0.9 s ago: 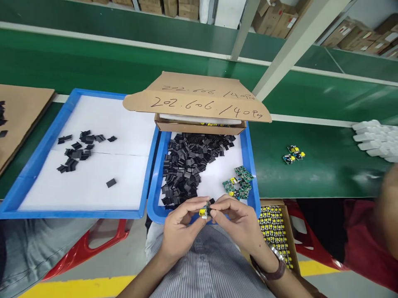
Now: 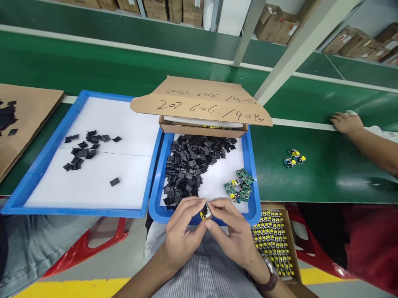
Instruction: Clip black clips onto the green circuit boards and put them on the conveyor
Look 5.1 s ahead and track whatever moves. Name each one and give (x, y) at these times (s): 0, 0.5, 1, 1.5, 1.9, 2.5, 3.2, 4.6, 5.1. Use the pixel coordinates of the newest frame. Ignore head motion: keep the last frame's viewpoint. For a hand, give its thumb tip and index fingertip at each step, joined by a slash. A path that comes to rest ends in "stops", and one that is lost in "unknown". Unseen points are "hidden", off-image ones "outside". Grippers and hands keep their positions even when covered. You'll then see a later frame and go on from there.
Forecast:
green circuit board with yellow component: (205, 212) (236, 193) (296, 164) stops
green circuit board with yellow component: hidden hidden (235, 196) (235, 196) (235, 196) (235, 196) (235, 196) (220, 204) (213, 203)
black plastic clip: hidden hidden hidden (182, 192) (201, 192) (206, 196) (266, 197) (228, 200) (218, 205)
left hand: (206, 217)/(209, 204) (217, 208)/(219, 190) (192, 190)/(193, 180) (192, 187)/(195, 185) (191, 198)/(202, 194) (200, 199)/(205, 197) (212, 205)/(218, 197) (221, 214)/(224, 194) (212, 214)/(215, 196)
right hand: (210, 222)/(205, 208) (241, 194)/(239, 187) (297, 164)/(299, 163) (215, 198)/(208, 189) (207, 195)/(202, 191) (210, 202)/(207, 193) (268, 202)/(274, 199) (231, 205)/(232, 202) (222, 211)/(220, 208)

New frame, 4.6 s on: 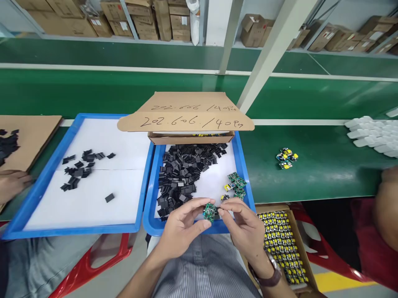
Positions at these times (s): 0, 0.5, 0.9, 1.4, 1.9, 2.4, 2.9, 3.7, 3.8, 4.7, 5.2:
green circuit board with yellow component: (210, 212) (202, 212) (203, 214) (202, 211) (205, 218) (202, 220) (279, 170) (286, 166) stops
green circuit board with yellow component: (225, 198) (225, 198) (225, 198) (225, 198) (225, 198) (225, 198) (225, 198) (194, 200) (185, 203) (188, 202) (202, 204)
black plastic clip: (218, 208) (208, 214) (207, 213) (207, 210) (209, 212) (204, 217) hidden hidden hidden hidden hidden
black plastic clip: hidden hidden hidden hidden hidden hidden hidden hidden (213, 158) (199, 197) (209, 205)
left hand: (211, 222)/(213, 202) (202, 223)/(205, 204) (204, 225)/(206, 207) (205, 221)/(206, 202) (204, 221)/(207, 208) (201, 224)/(204, 211) (213, 204)/(216, 189) (194, 207)/(197, 190) (186, 210)/(186, 192) (191, 209)/(196, 196) (203, 216)/(204, 191)
right hand: (222, 212)/(221, 209) (213, 219)/(208, 216) (211, 217)/(208, 217) (210, 213)/(206, 208) (210, 228)/(209, 211) (206, 229)/(205, 217) (281, 170)/(281, 172) (215, 163)/(213, 163) (214, 162)/(212, 163) (204, 201)/(199, 198) (214, 209)/(209, 202)

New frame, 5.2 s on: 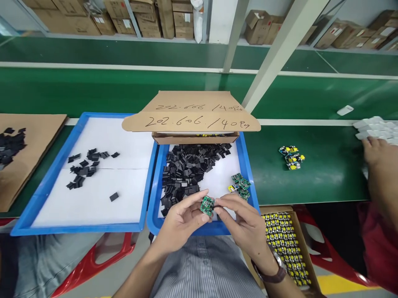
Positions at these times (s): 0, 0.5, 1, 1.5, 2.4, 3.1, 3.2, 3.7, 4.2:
green circuit board with yellow component: (207, 205) (207, 212) (202, 216) (203, 216) (205, 215) (200, 215) (200, 215) (200, 216) (208, 225)
black plastic clip: (215, 207) (212, 213) (207, 215) (207, 213) (209, 212) (206, 209) (206, 209) (206, 209) (215, 220)
left hand: (208, 217)/(209, 192) (209, 222)/(211, 200) (206, 225)/(209, 203) (208, 223)/(210, 202) (206, 222)/(209, 205) (204, 218)/(203, 203) (204, 218)/(203, 204) (205, 219)/(203, 205) (213, 234)/(214, 215)
right hand: (219, 211)/(215, 204) (219, 217)/(212, 217) (214, 220)/(207, 222) (213, 215)/(210, 214) (211, 215)/(208, 210) (210, 221)/(208, 206) (210, 221)/(207, 206) (210, 219)/(206, 210) (217, 224)/(216, 218)

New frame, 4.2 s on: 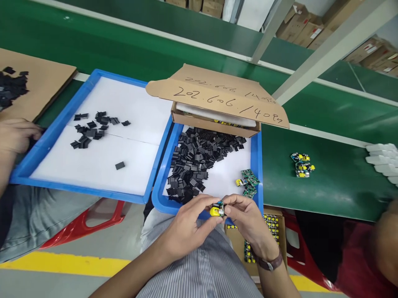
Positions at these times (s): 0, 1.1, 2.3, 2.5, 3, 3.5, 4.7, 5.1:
green circuit board with yellow component: (217, 209) (209, 210) (211, 209) (211, 208) (209, 206) (212, 214) (297, 167) (297, 167)
black plastic clip: (222, 206) (218, 209) (218, 204) (218, 203) (211, 202) (210, 212) hidden hidden
left hand: (218, 218)/(223, 201) (212, 218)/(212, 207) (211, 213)/(217, 200) (210, 211)/(217, 197) (208, 211)/(215, 198) (213, 222)/(213, 207) (223, 198)/(225, 203) (224, 204)/(234, 204)
right hand: (225, 210)/(223, 204) (220, 214)/(223, 213) (220, 213)/(217, 203) (217, 216)/(219, 203) (214, 217)/(211, 204) (214, 224)/(213, 216) (248, 198)/(244, 191) (230, 201)/(229, 195)

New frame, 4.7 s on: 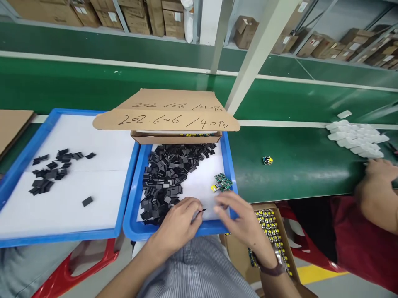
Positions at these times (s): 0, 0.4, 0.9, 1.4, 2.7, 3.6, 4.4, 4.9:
black plastic clip: (201, 211) (197, 209) (189, 222) (183, 220) (181, 232) (181, 235) (180, 242) (178, 236)
left hand: (200, 212)/(202, 216) (196, 220)/(203, 218) (188, 226)/(190, 227) (180, 223)/(186, 221) (177, 237)/(182, 234) (175, 242)/(181, 237) (173, 250)/(179, 242) (175, 243)/(178, 237)
right hand: (219, 208)/(215, 201) (201, 216)/(199, 210) (193, 224)/(191, 223) (191, 227)/(182, 226) (188, 232)/(181, 234) (190, 236)/(180, 239) (183, 244)/(177, 245) (185, 239)/(179, 239)

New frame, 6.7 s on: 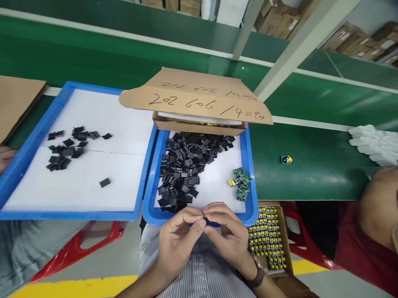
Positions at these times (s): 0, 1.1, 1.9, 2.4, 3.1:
green circuit board with yellow component: (232, 182) (220, 198) (205, 206) stops
black plastic clip: (205, 218) (224, 201) (209, 206) stops
left hand: (203, 222)/(205, 227) (217, 206)/(220, 194) (203, 213)/(205, 213) (205, 213)/(207, 210) (204, 213)/(208, 198)
right hand: (207, 228)/(206, 220) (227, 204)/(225, 201) (213, 208)/(209, 207) (212, 206)/(207, 207) (213, 214)/(213, 201)

